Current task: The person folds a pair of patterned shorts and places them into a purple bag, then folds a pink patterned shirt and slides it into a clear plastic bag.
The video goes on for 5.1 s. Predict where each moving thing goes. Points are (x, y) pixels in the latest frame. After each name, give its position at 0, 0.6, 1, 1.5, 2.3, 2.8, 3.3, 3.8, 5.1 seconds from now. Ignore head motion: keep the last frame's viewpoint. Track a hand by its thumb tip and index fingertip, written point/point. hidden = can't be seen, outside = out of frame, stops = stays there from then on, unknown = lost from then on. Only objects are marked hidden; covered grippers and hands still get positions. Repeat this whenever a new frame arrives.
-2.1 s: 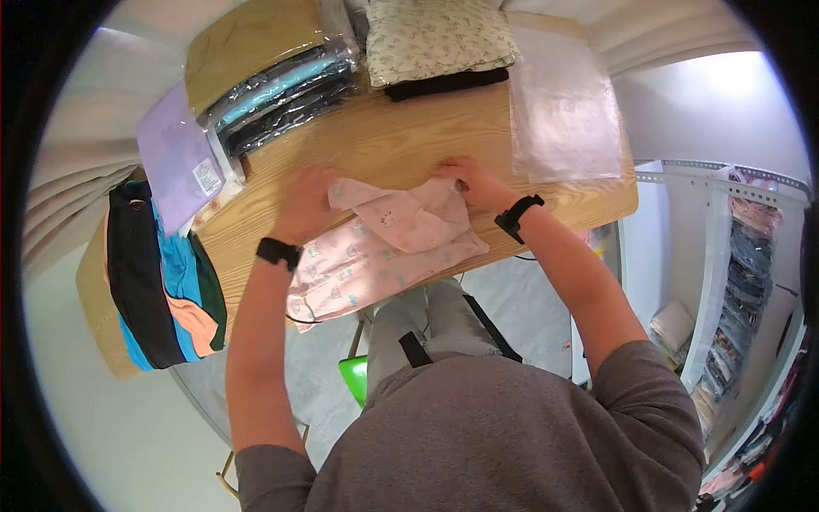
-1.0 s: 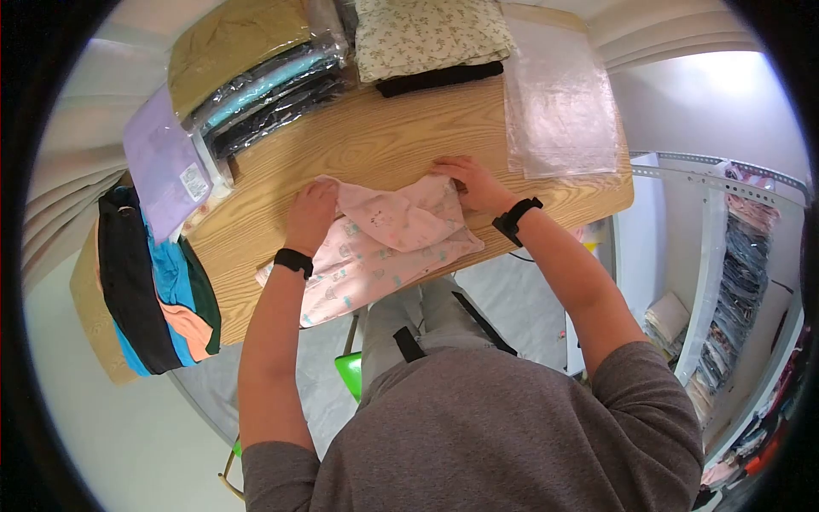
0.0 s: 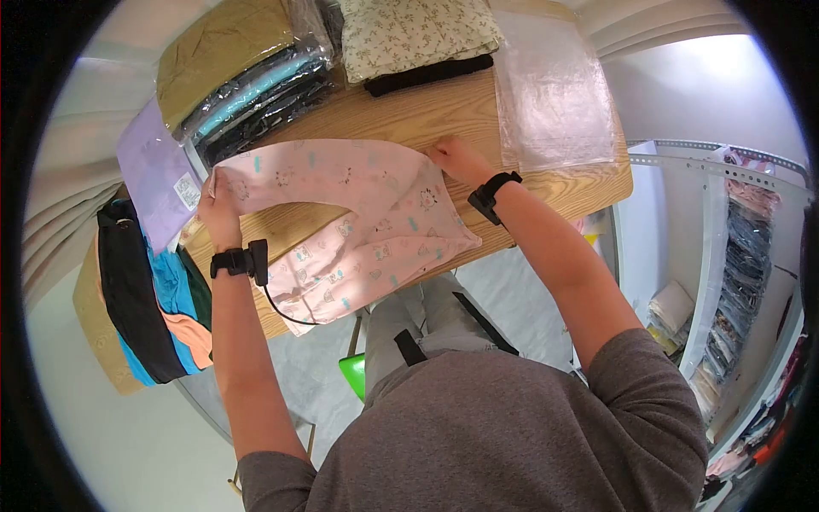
pink patterned shirt: (374, 230) (373, 237) (380, 250) (382, 257) (358, 254) (365, 253) (361, 257) (359, 254) (328, 279)
left hand: (219, 171)/(226, 167) (262, 272)/(272, 262) (387, 373)/(409, 352) (381, 395)/(408, 377) (267, 281)/(265, 290) (265, 281)/(263, 285) (269, 282)/(257, 289) (286, 288)/(273, 295) (252, 311)/(250, 293)
right hand: (426, 160)/(430, 155) (425, 162)/(424, 152) (438, 165)/(424, 158) (447, 178)/(435, 176) (432, 178)/(437, 172) (435, 180)/(440, 177) (422, 190)/(428, 170) (383, 243)/(381, 210) (328, 296)/(319, 269)

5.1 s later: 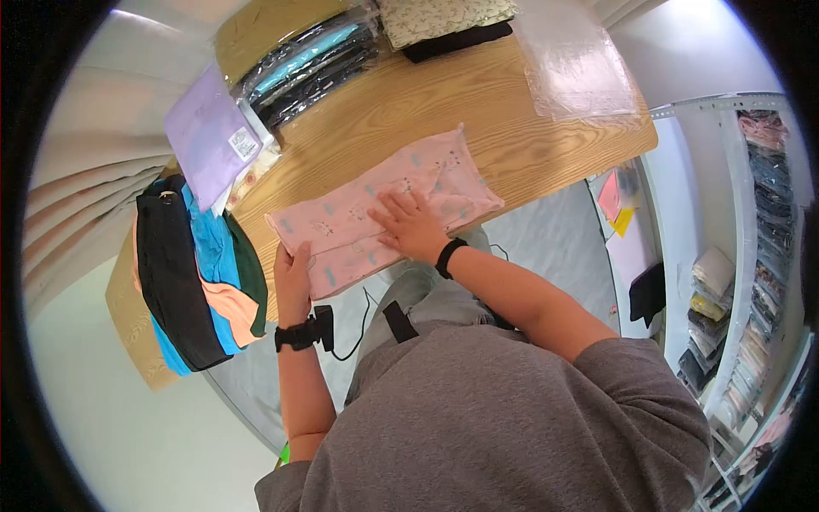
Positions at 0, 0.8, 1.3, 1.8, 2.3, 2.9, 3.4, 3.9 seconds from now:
pink patterned shirt: (384, 215) (416, 173) (431, 174) (432, 177) (426, 179) (428, 180) (430, 180) (400, 143)
left hand: (305, 244)/(303, 230) (459, 161)/(427, 137) (450, 177)/(439, 154) (420, 216)/(420, 177) (422, 205)/(417, 164) (407, 223)/(395, 189) (413, 197)/(411, 185) (393, 195)/(412, 158)
right hand: (383, 238)/(374, 210) (469, 179)/(460, 174) (471, 174)/(468, 168) (458, 186)/(458, 158) (431, 173)/(431, 143) (446, 216)/(442, 185) (447, 217)/(444, 184) (454, 143)/(426, 148)

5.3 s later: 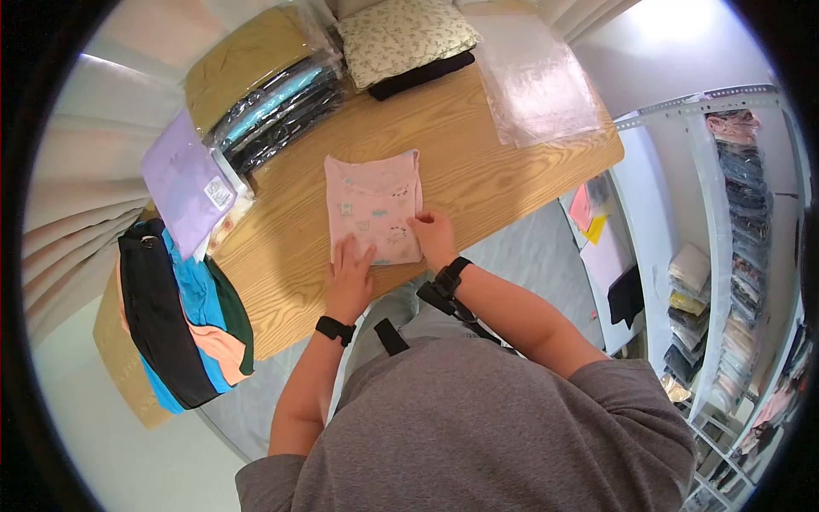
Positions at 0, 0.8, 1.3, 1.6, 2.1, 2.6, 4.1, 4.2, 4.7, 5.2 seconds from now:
pink patterned shirt: (374, 209) (376, 208) (372, 205) (374, 203) (384, 195) stops
stack of clear plastic bags: (535, 79) (535, 79) (535, 79) (535, 79) (535, 79) (542, 72) (559, 71) (560, 71) (577, 63) (553, 22)
left hand: (365, 278)/(372, 247) (366, 279)/(375, 247) (366, 279)/(376, 246) (369, 279)/(377, 245) (368, 277)/(376, 243) (372, 279)/(377, 241) (511, 94)/(493, 95) (516, 95)/(501, 94) (540, 61)/(533, 52) (538, 21)/(514, 0)
right hand: (409, 220)/(413, 221) (408, 186)/(411, 184) (412, 172)/(416, 166) (401, 230)/(397, 205) (516, 130)/(526, 117) (521, 110)/(527, 113) (604, 138)/(601, 144) (603, 139)/(600, 145) (608, 133)/(603, 138) (550, 116)/(542, 113)

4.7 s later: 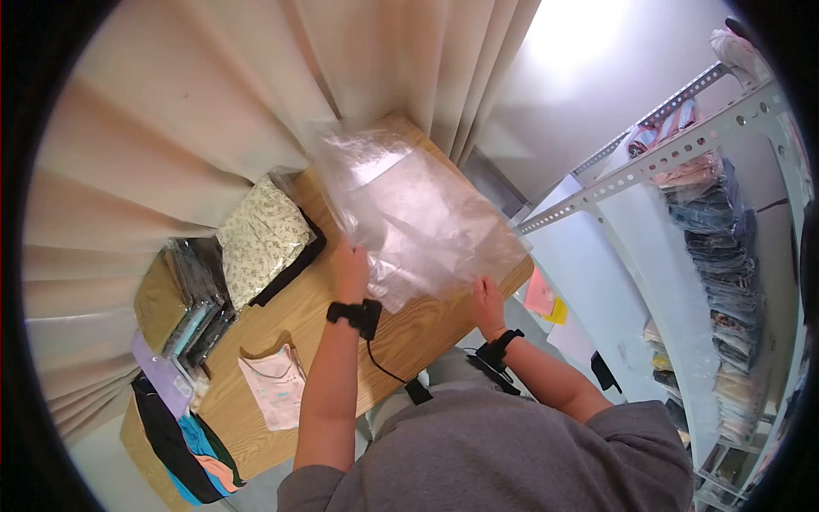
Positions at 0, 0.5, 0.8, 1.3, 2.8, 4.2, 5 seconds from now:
pink patterned shirt: (275, 388) (275, 388) (275, 388) (275, 388) (275, 388) (335, 357) (339, 371)
clear plastic bag: hidden hidden hidden hidden (361, 272) (234, 446) (262, 407)
stack of clear plastic bags: (412, 218) (289, 270) (348, 236) (405, 236) stops
left hand: (358, 247)/(356, 231) (243, 324)/(229, 298) (289, 298)/(278, 277) (382, 276)/(371, 267) (316, 350)/(322, 335) (261, 491)/(251, 477) (336, 428)/(312, 415)
right hand: (476, 282)/(476, 285) (413, 277)/(410, 270) (452, 260)/(434, 260) (503, 243)/(488, 248) (403, 330)/(390, 323) (355, 354)/(349, 345) (354, 357)/(352, 349)

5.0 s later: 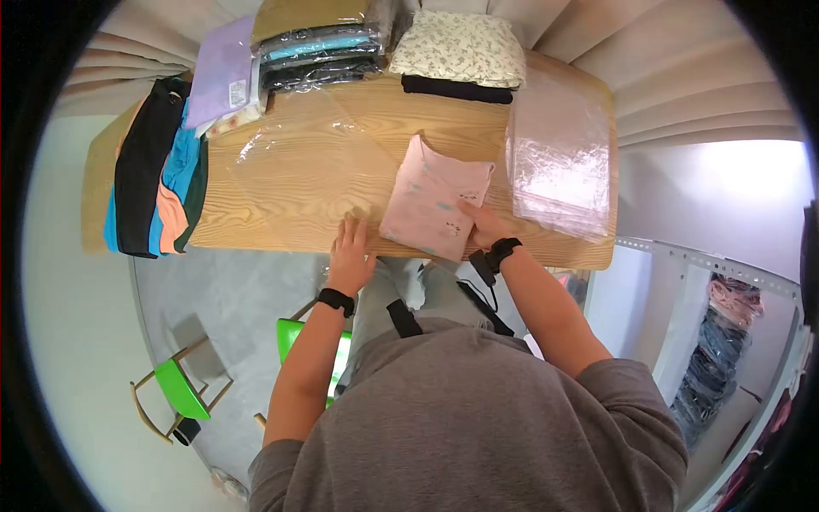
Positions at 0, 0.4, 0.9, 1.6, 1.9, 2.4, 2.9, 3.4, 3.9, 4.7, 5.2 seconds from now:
pink patterned shirt: (435, 201) (486, 188) (502, 199) (396, 241) (396, 235) (363, 209) (347, 206) (345, 206) (323, 183) (255, 185) (254, 181)
clear plastic bag: (317, 173) (329, 172) (334, 176) (325, 175) (325, 176) (324, 178) (315, 178) (318, 183) (331, 193) (289, 202) (289, 197)
left hand: (375, 252)/(365, 220) (386, 253)/(379, 225) (376, 265)/(369, 237) (347, 243)/(340, 220) (347, 243)/(342, 218) (341, 250)/(337, 220) (336, 251)/(330, 223) (322, 257)/(307, 245) (341, 264)/(343, 269) (335, 284)/(338, 288) (333, 282)/(336, 286)
right hand: (461, 201)/(456, 195) (514, 187)/(496, 180) (542, 198)/(519, 188) (427, 223)/(411, 227) (421, 218)/(409, 228) (382, 187)/(372, 202) (366, 188)/(360, 175) (369, 195)/(361, 194) (350, 188)/(345, 187) (278, 200)/(274, 199) (287, 180)/(286, 170)

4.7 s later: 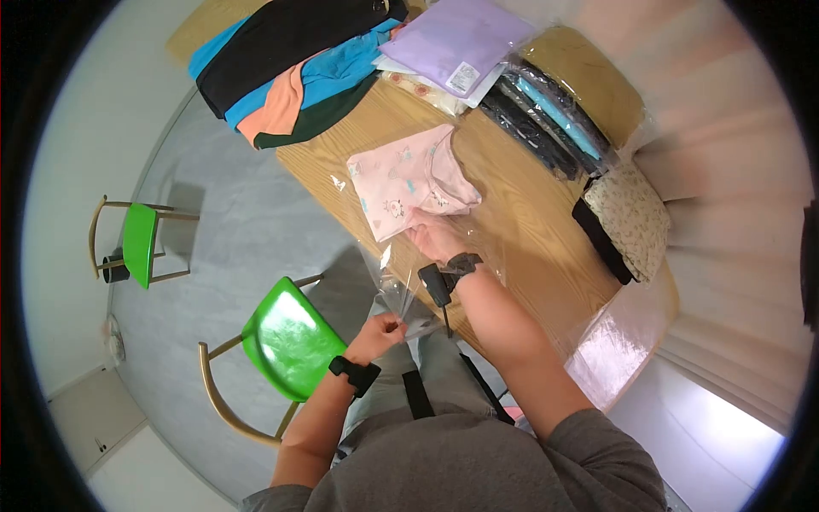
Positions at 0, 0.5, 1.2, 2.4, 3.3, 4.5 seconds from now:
pink patterned shirt: (409, 180) (409, 174) (517, 256) stops
clear plastic bag: (420, 220) (423, 216) (440, 228) (490, 264) (485, 275) (484, 241)
left hand: (405, 329)/(403, 332) (405, 326)/(402, 329) (378, 295)/(382, 294) (413, 279)/(416, 263) (420, 302)/(429, 290) (410, 250)/(407, 244)
right hand: (413, 211)/(406, 202) (435, 201)/(437, 186) (535, 245)/(532, 248) (515, 292)/(519, 265) (535, 313)/(530, 301) (480, 268)/(488, 243)

